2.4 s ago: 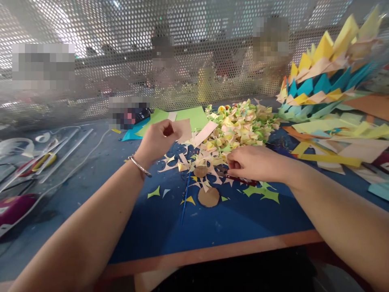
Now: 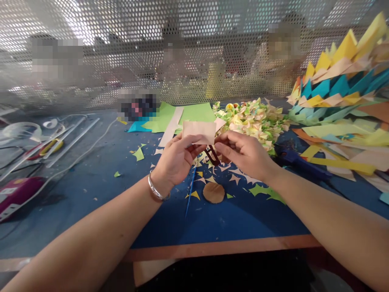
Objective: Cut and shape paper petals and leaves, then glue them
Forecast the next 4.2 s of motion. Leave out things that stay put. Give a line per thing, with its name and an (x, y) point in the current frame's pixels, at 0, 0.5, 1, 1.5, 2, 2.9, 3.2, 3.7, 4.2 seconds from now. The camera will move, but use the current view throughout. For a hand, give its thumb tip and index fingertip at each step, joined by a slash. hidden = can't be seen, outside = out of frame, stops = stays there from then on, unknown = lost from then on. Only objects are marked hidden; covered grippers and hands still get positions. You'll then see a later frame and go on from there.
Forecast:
peach paper rectangle: (199, 132) (206, 141) (207, 150) (201, 146) (195, 142) (197, 142) (197, 143) (204, 146) (205, 148)
red-handled scissors: (213, 154) (224, 153) (224, 139) (221, 142) stops
left hand: (201, 136)/(202, 133) (208, 144)/(208, 137) (212, 152)/(211, 143) (215, 148)/(213, 146) (210, 144)/(211, 144) (212, 146)/(213, 145) (207, 141)/(209, 145) (209, 142)/(205, 144) (212, 144)/(206, 150)
right hand: (213, 150)/(214, 149) (219, 148)/(217, 149) (224, 138)/(224, 150) (223, 140)/(220, 151) (218, 151)/(222, 156) (219, 150)/(224, 158) (219, 150)/(225, 159) (222, 149)/(231, 158) (223, 150)/(233, 159)

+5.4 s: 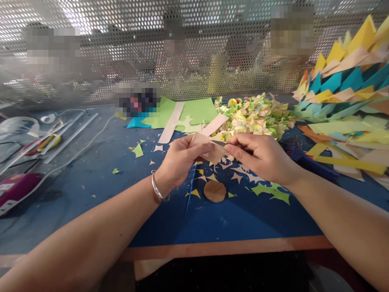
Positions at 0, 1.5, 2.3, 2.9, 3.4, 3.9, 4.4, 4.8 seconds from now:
peach paper rectangle: (208, 149) (213, 152) (215, 154) (216, 156) (218, 156) (219, 157) stops
left hand: (216, 146)/(208, 150) (215, 144)/(209, 150) (216, 146)/(211, 152) (217, 148)/(213, 153) (216, 146)/(211, 151) (216, 148)/(213, 153) stops

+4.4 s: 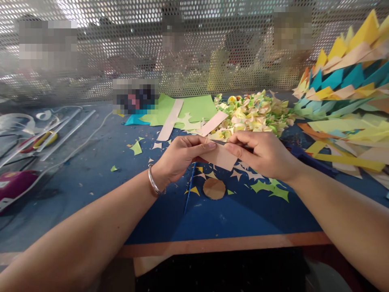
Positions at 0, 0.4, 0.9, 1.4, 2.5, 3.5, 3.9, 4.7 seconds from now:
peach paper rectangle: (219, 157) (220, 157) (221, 157) (221, 158) (223, 161) (200, 180) stops
red-handled scissors: (224, 142) (224, 142) (224, 142) (223, 143) (224, 144) (237, 134) (240, 134) (231, 148)
left hand: (217, 146)/(214, 151) (218, 146)/(215, 150) (218, 147)/(216, 151) (218, 147)/(216, 151) (218, 152)/(218, 154) (201, 169)/(190, 174) (206, 157)/(205, 153) (213, 144)/(208, 144)
right hand: (226, 148)/(232, 156) (226, 148)/(233, 156) (226, 148)/(233, 157) (225, 149)/(233, 157) (225, 151)/(231, 158) (231, 139)/(237, 143) (232, 139)/(238, 143) (222, 152)/(233, 154)

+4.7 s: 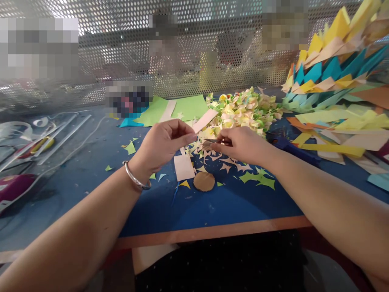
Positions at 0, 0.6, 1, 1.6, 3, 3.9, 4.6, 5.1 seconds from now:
red-handled scissors: (219, 143) (211, 154) (214, 156) (219, 159) stops
thin peach paper sliver: (193, 135) (197, 133) (200, 140) (201, 141) (206, 141) (208, 142) (197, 143) (198, 141)
left hand: (198, 139)/(194, 139) (200, 135)/(198, 136) (202, 139)/(201, 139) (202, 138)/(201, 142) (213, 149)/(211, 150) (208, 151)/(207, 155) (179, 160)/(185, 153) (185, 148)/(190, 136)
right hand: (210, 147)/(222, 148) (210, 149)/(213, 146) (204, 153)/(200, 155) (204, 144)/(204, 146) (207, 141)/(207, 134) (208, 138)/(210, 134) (208, 137)/(213, 137) (204, 143)/(209, 139)

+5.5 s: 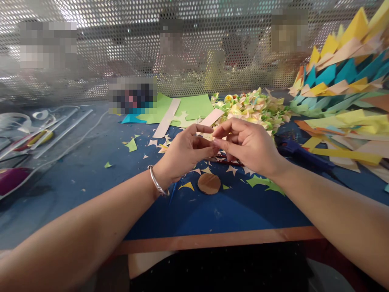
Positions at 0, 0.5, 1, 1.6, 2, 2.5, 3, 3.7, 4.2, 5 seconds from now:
thin blue stick tool: (174, 190) (174, 190) (174, 190) hidden hidden hidden (204, 131) (207, 134) (208, 135) (208, 139)
thin peach paper sliver: (212, 142) (206, 136) (180, 120) (177, 117) (180, 121) (187, 125) (197, 131) (201, 140) (201, 142) (203, 145)
left hand: (220, 150)/(215, 134) (201, 136)/(195, 123) (187, 124)/(184, 116) (184, 123)/(183, 117) (187, 126)/(186, 120) (191, 129)/(191, 124) (200, 136)/(199, 132) (200, 129)/(202, 139) (203, 133)/(203, 142) (204, 141)/(203, 151)
right hand: (212, 143)/(218, 140) (212, 141)/(214, 140) (186, 174)/(177, 174) (177, 177)/(183, 177) (180, 174)/(183, 175) (185, 166)/(185, 168) (217, 133)/(217, 136) (217, 136)/(222, 140) (216, 136)/(221, 142) (217, 139)/(219, 143)

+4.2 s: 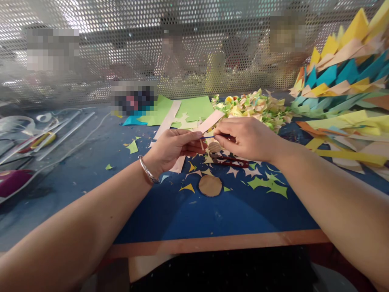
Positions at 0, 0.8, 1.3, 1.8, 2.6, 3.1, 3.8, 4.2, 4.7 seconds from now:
thin blue stick tool: (208, 137) (209, 140) (209, 143) stops
thin peach paper sliver: (202, 144) (203, 147) (204, 148) (205, 149) (206, 151) (206, 150) (206, 148) stops
left hand: (204, 135)/(204, 144) (205, 143)/(203, 153) (203, 147)/(202, 151) (205, 150)/(204, 150) (205, 149)/(204, 151) (206, 151)/(204, 146) (207, 147)/(206, 144) (207, 146)/(205, 144) (204, 144)/(202, 142)
right hand: (217, 138)/(222, 143) (217, 141)/(220, 145) (215, 144)/(219, 146) (214, 143)/(219, 148) (214, 147)/(221, 150) (214, 147)/(219, 151) (214, 146)/(220, 150) stops

